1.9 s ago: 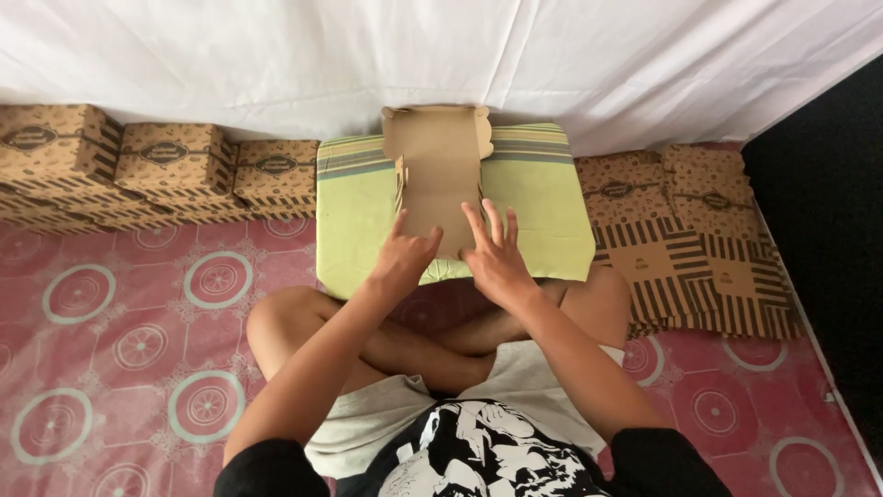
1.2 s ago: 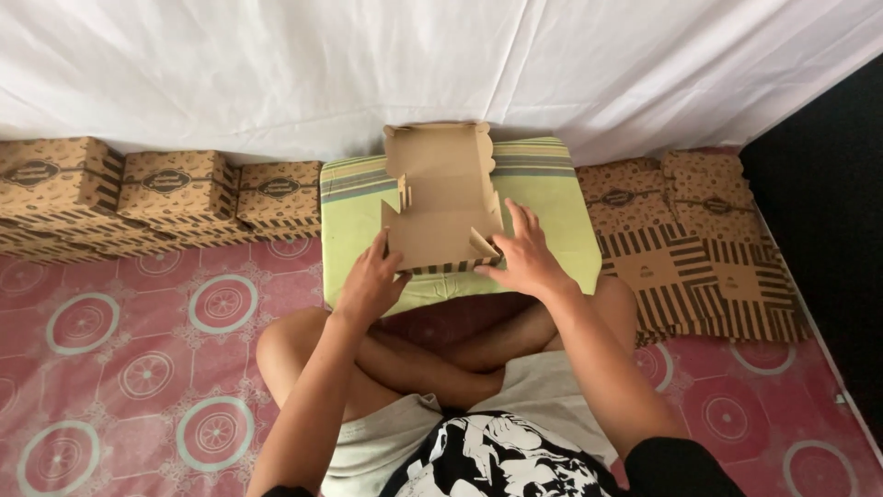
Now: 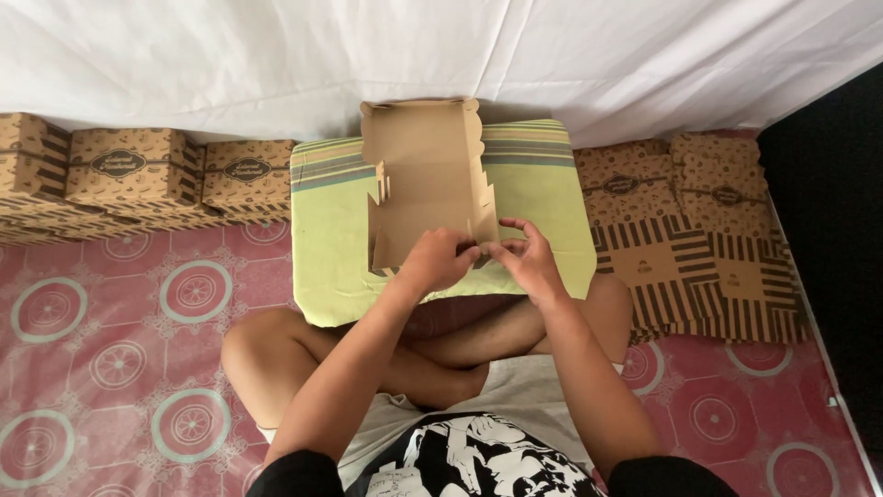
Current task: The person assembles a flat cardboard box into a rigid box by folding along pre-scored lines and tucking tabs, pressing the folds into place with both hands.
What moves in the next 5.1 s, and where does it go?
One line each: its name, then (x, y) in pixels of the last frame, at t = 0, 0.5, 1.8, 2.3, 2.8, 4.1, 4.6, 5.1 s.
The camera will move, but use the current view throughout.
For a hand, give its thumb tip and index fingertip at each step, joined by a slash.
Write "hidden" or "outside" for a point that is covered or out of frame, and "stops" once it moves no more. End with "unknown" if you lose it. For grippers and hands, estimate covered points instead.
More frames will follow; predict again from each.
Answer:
brown cardboard box with scalloped lid: (428, 188) (426, 188) (424, 185) (432, 187) (442, 191) (453, 188) stops
left hand: (476, 252)/(470, 259) (478, 254)/(475, 250) (464, 253)/(462, 238) (426, 283)/(419, 268) (406, 268)/(393, 254) (425, 271)/(399, 266) (426, 275)/(404, 270) (422, 277)/(407, 271)
right hand: (490, 249)/(503, 222) (486, 251)/(496, 231) (502, 252)/(480, 242) (500, 255)/(493, 249) (492, 270)/(470, 241) (433, 281)/(429, 266) stops

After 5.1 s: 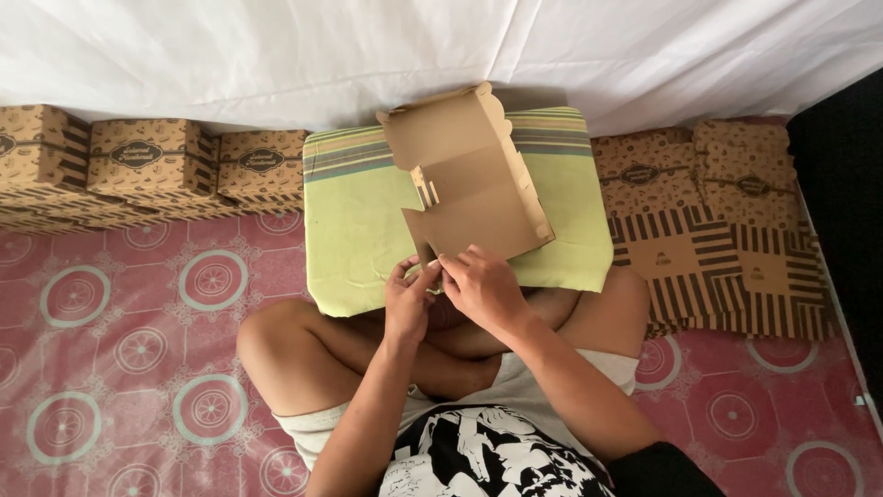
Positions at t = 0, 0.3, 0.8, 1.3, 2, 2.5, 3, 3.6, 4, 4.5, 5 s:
right hand: (444, 268)/(438, 259) (445, 269)/(438, 260) (447, 274)/(438, 260) (452, 276)/(449, 239) (451, 263)/(455, 241) (451, 263)/(453, 249) (448, 263)/(452, 248) (452, 265)/(451, 250) (450, 264)/(449, 252) (453, 265)/(449, 253) (456, 266)/(452, 239)

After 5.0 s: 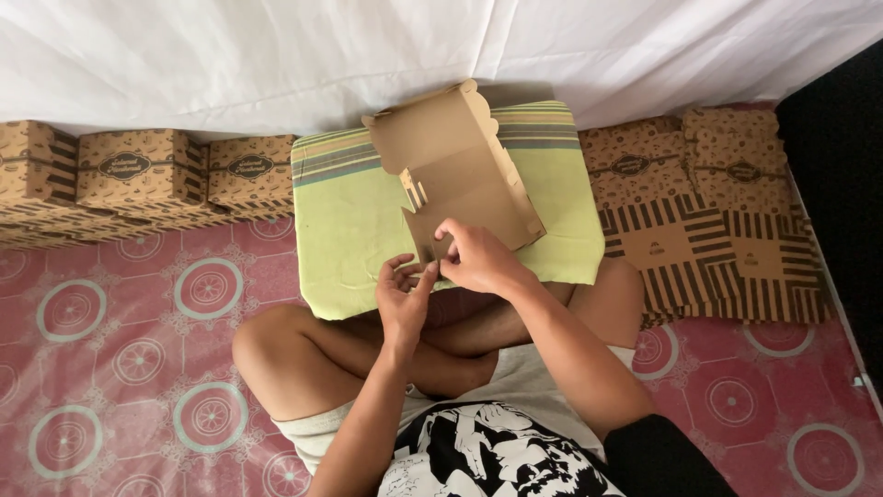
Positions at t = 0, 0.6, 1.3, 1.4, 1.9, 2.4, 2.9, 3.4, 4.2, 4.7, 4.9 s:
brown cardboard box with scalloped lid: (455, 175) (457, 179) (444, 194) (444, 196) (444, 191) (446, 192) (440, 187) (441, 187) (445, 184) stops
left hand: (434, 267)/(413, 257) (446, 281)/(434, 249) (400, 253)/(403, 274) (393, 252)/(399, 274) (395, 250)/(399, 271) (409, 281)/(393, 240) (405, 275)/(392, 251) (413, 276)/(400, 268) (416, 173)/(384, 166) (430, 186)/(395, 184) (417, 194)/(392, 187)
right hand: (445, 267)/(442, 241) (456, 260)/(453, 239) (541, 257)/(530, 247) (525, 273)/(520, 257) (501, 274)/(510, 254) (505, 265)/(522, 222) (504, 265)/(505, 240) (495, 272)/(506, 252) (499, 154)/(502, 155) (478, 171)/(496, 169) (477, 168)/(509, 169)

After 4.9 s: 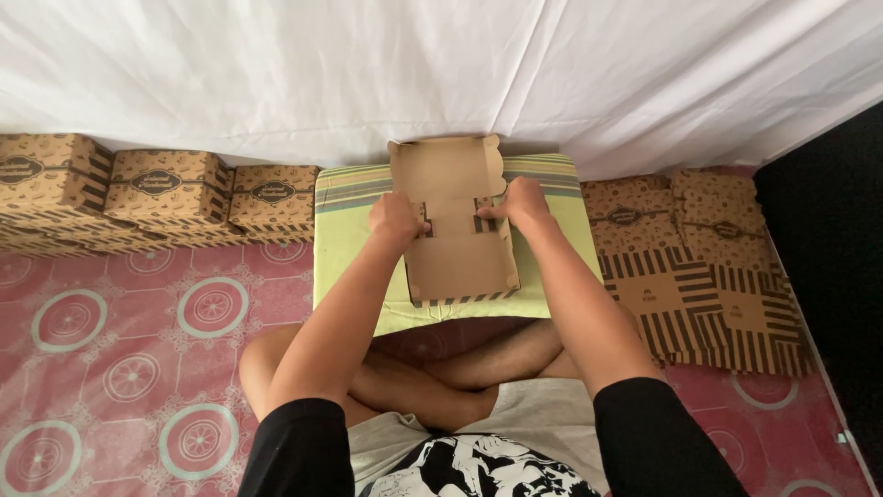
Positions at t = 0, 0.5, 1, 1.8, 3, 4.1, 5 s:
brown cardboard box with scalloped lid: (454, 220) (452, 221) (456, 215) (457, 221) (455, 228) (414, 243) (407, 241)
left hand: (426, 231)/(402, 223) (441, 219)/(406, 216) (401, 219)/(407, 194) (422, 218)/(409, 198) (427, 220)/(403, 210) (473, 245)/(460, 255) (453, 248)/(450, 248)
right hand: (483, 210)/(512, 213) (479, 190)/(498, 214) (508, 201)/(509, 189) (496, 220)/(507, 204) (494, 226)/(503, 208) (464, 241)/(472, 245) (463, 254)/(473, 239)

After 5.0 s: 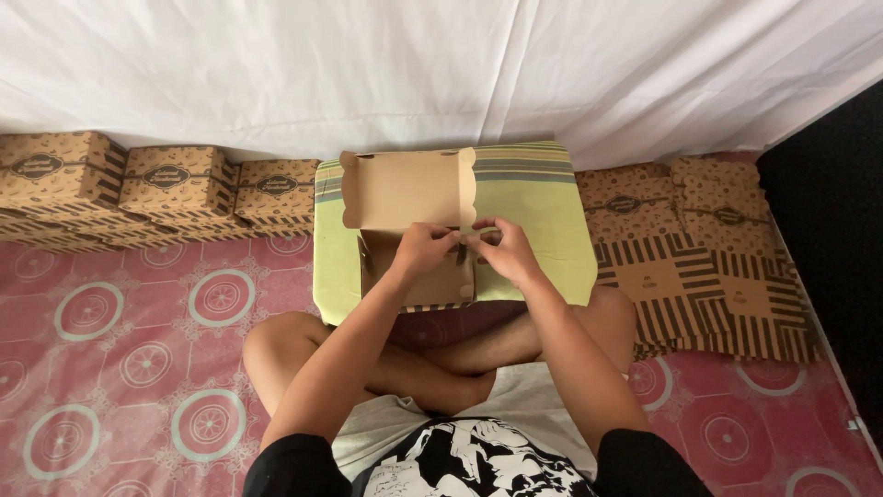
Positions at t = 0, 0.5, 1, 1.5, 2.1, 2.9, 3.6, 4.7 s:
brown cardboard box with scalloped lid: (410, 231) (410, 231) (412, 228) (413, 229) (449, 223) stops
left hand: (455, 237)/(452, 237) (458, 239)/(453, 237) (458, 236)/(455, 236) (459, 248)/(453, 250) (401, 263)/(373, 246) (418, 267)/(395, 250) (418, 258)/(397, 250) (416, 258)/(406, 257)
right hand: (464, 242)/(475, 228) (467, 243)/(473, 228) (464, 240)/(471, 226) (466, 245)/(468, 231) (499, 215)/(500, 209) (414, 241)/(418, 230) (427, 262)/(421, 249) (422, 257)/(424, 249)

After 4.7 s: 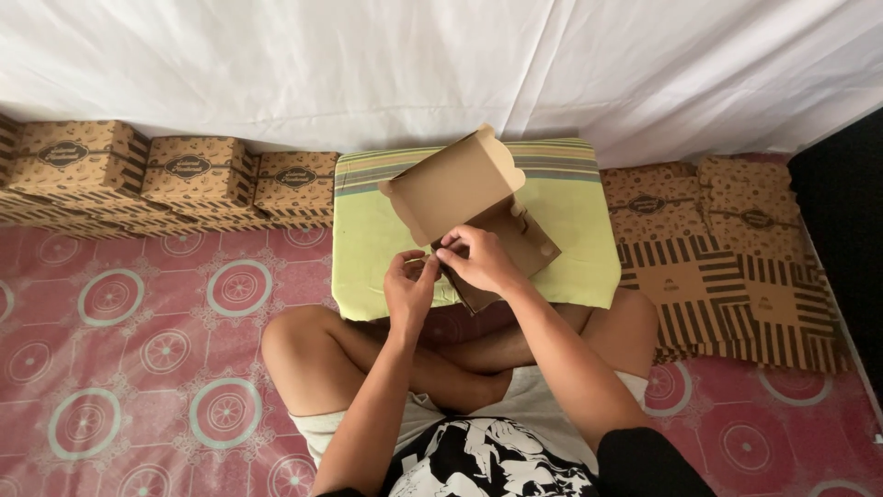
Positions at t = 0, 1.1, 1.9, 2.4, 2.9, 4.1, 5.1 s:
brown cardboard box with scalloped lid: (469, 221) (456, 234) (458, 230) (458, 230) (462, 231) (460, 232) (449, 225)
left hand: (434, 258)/(424, 256) (409, 241)/(405, 228) (415, 245)/(405, 231) (410, 236)/(410, 229) (410, 239)/(408, 234) (423, 253)/(400, 250) (444, 228)/(429, 210)
right hand: (440, 257)/(442, 248) (526, 216)/(545, 206) (505, 245)/(523, 219) (509, 231)/(507, 223) (510, 234)/(512, 228) (505, 250)/(514, 255) (508, 179)/(507, 160)

